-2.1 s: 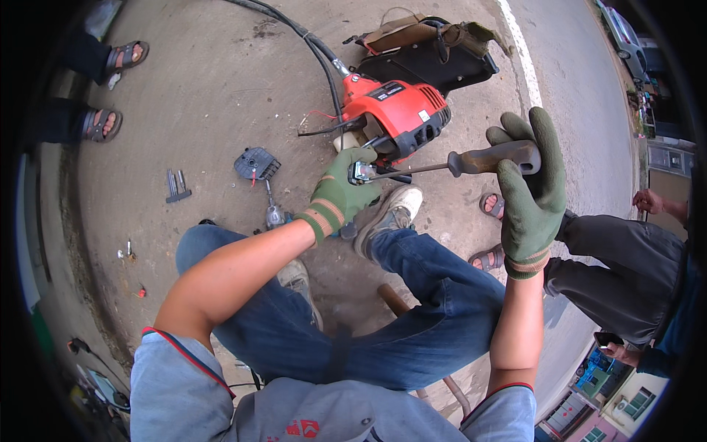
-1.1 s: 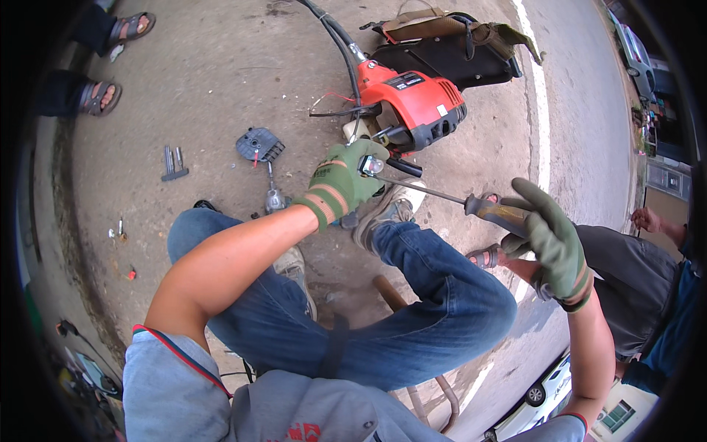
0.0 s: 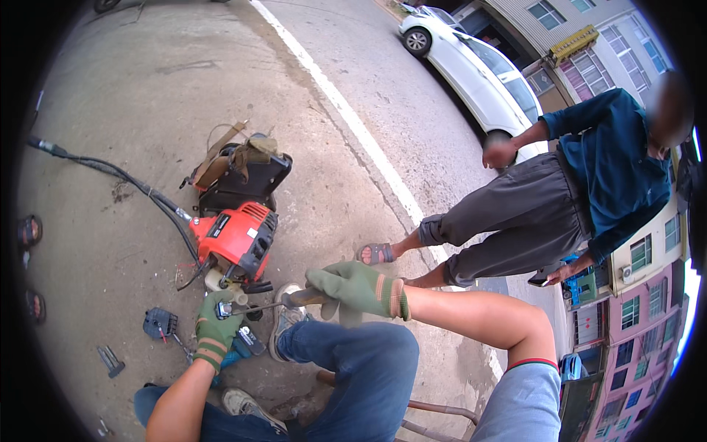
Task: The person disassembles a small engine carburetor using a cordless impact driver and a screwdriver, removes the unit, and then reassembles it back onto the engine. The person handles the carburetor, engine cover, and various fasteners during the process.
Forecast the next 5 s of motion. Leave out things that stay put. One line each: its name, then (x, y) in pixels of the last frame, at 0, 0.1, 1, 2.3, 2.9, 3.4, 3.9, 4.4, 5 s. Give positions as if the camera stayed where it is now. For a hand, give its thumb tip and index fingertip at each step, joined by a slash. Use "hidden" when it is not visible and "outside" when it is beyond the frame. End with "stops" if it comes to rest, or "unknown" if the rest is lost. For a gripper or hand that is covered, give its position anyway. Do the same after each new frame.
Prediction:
long screwdriver with dark grey and yellow handle: (294, 299) (311, 297) (304, 301) (315, 290) (305, 302) (316, 304) (312, 299) (306, 306) (312, 308)
small metal carburetor: (224, 309) (233, 308) (240, 301) stops
left hand: (242, 314)/(232, 297) (251, 312)/(241, 295) (252, 310)/(242, 287) stops
right hand: (307, 280)/(311, 291) (325, 299)/(315, 274) (343, 298)/(319, 275) (344, 296)/(332, 275) (330, 297)/(314, 276) (335, 297)/(331, 278) (337, 306)/(317, 290) (331, 314)/(301, 294) (330, 315)/(310, 297)

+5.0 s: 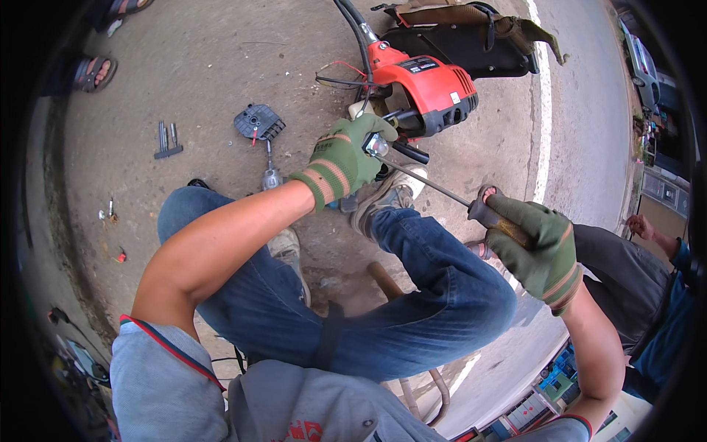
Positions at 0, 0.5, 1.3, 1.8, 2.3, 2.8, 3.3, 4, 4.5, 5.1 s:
long screwdriver with dark grey and yellow handle: (484, 214) (502, 228) (494, 200) (495, 201) (499, 198) (502, 205) (500, 192) (498, 190) (505, 171) (518, 158)
small metal carburetor: (376, 145) (376, 147) (376, 147) (377, 147) (379, 147) (380, 147) (379, 148) (378, 149) (378, 145) (354, 133)
left hand: (379, 161)/(388, 136) (394, 171)/(383, 140) (393, 166)/(394, 138) (390, 165)/(394, 139) (395, 166)/(395, 136) (390, 164)/(396, 136) (393, 165)/(396, 140) (395, 165)/(396, 140) (398, 160)/(397, 131) (371, 142)/(369, 122)
right hand: (496, 235)/(490, 202) (510, 251)/(513, 218) (530, 240)/(529, 192) (532, 250)/(533, 219) (536, 244)/(543, 204) (541, 252)/(542, 214) (551, 237)/(541, 195) (548, 214)/(542, 175) (549, 177)/(582, 145) (517, 154)/(556, 111)

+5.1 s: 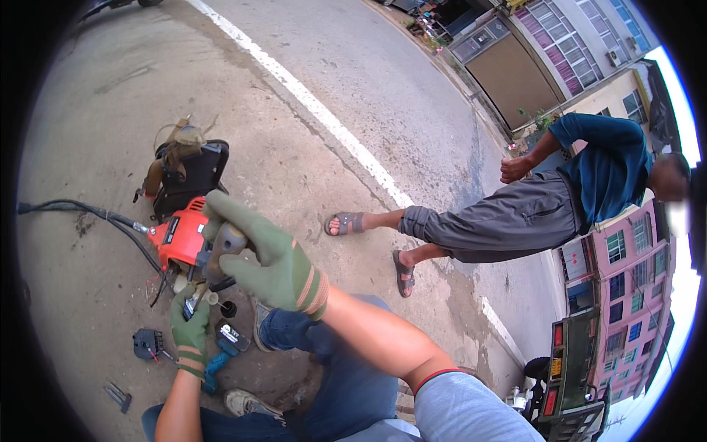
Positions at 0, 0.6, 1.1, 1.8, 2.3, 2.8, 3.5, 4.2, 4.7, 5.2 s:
long screwdriver with dark grey and yellow handle: (221, 265) (230, 244) (232, 276) (255, 288) (265, 293) (266, 294) (273, 296) (265, 287) (276, 289) (281, 287)
small metal carburetor: (190, 307) (195, 305) (199, 308) (208, 307) stops
left hand: (203, 304)/(193, 291) (206, 299)/(200, 291) (213, 303)/(202, 292) (222, 312)/(209, 291) stops
right hand: (217, 264)/(218, 200) (225, 259)/(228, 194) (235, 279)/(227, 224) (283, 286)/(267, 252) (292, 279)/(275, 265) (293, 282)/(280, 266) (290, 282)/(284, 294) (300, 285)/(273, 255) (307, 280)/(286, 264) (297, 268)/(298, 280)

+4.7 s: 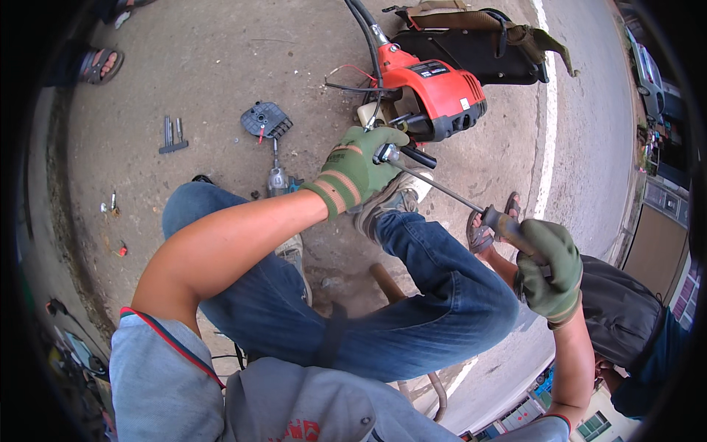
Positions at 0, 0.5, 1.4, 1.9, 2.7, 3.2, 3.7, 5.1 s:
right hand: (533, 247)/(527, 216) (534, 230)/(513, 232) (533, 233)/(515, 225) (529, 238)/(528, 204) (533, 231)/(515, 217) (520, 247)/(521, 218) (524, 241)/(526, 211) (511, 240)/(508, 218)

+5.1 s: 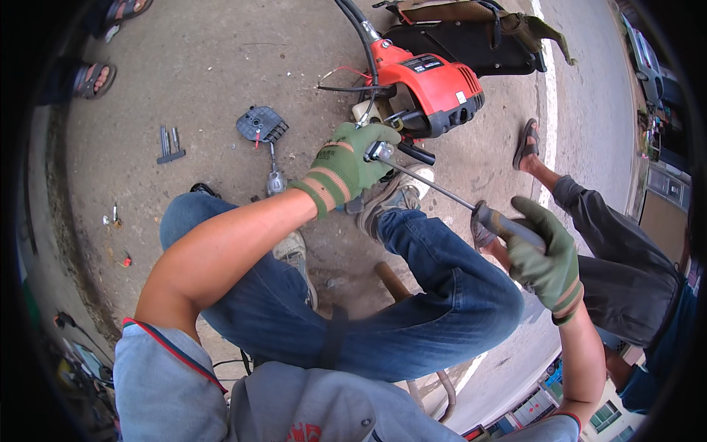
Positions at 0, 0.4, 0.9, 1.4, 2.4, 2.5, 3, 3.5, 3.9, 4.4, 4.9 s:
long screwdriver with dark grey and yellow handle: (488, 218) (483, 219) (465, 218) (499, 219) (496, 196) (508, 175) (536, 122) (542, 145) (571, 113) (559, 103) (568, 102)
small metal carburetor: (379, 151) (377, 153) (369, 150) (363, 143) (366, 141) (368, 138) (376, 140) stops
left hand: (384, 169)/(394, 141) (381, 165)/(391, 140) (371, 154)/(375, 139) (391, 161)/(377, 137) (395, 157)/(384, 133) (397, 153)/(386, 130) (383, 112)/(395, 125) (372, 97)/(389, 123) (376, 100)/(392, 123) (371, 102)/(385, 122) (378, 101)/(391, 123)
right hand: (514, 237)/(510, 214) (503, 235)/(495, 219) (492, 246)/(481, 204) (506, 249)/(506, 212) (529, 246)/(546, 189) (546, 194)/(569, 129) (554, 93)/(607, 57) (561, 117)/(603, 68) (561, 123)/(602, 62) (541, 111)/(588, 55) (555, 99)/(599, 51)

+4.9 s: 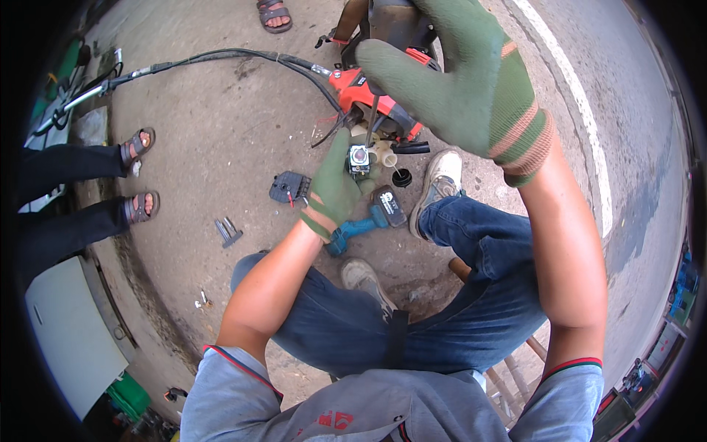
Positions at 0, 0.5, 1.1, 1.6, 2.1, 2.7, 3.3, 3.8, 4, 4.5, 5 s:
long screwdriver with dark grey and yellow handle: (387, 33) (388, 82) (386, 47) (393, 78) (392, 87) (398, 52) (407, 92) (426, 88) (415, 103) (415, 95) (408, 98)
left hand: (340, 130)/(366, 139) (339, 131)/(362, 140) (344, 134)/(366, 138) (342, 135)/(363, 139) (340, 137)/(362, 144) (341, 136)/(362, 143) (340, 136)/(363, 144) (359, 148)/(368, 143) (363, 151)/(368, 143) (359, 147)/(370, 144) (353, 142)/(367, 141)
right hand: (366, 48)/outside (372, 47)/outside (370, 57)/outside (393, 61)/outside (376, 59)/outside (377, 61)/outside (398, 51)/(394, 1) (441, 54)/(425, 5) (421, 63)/(398, 8) (424, 52)/(402, 14) (419, 61)/outside

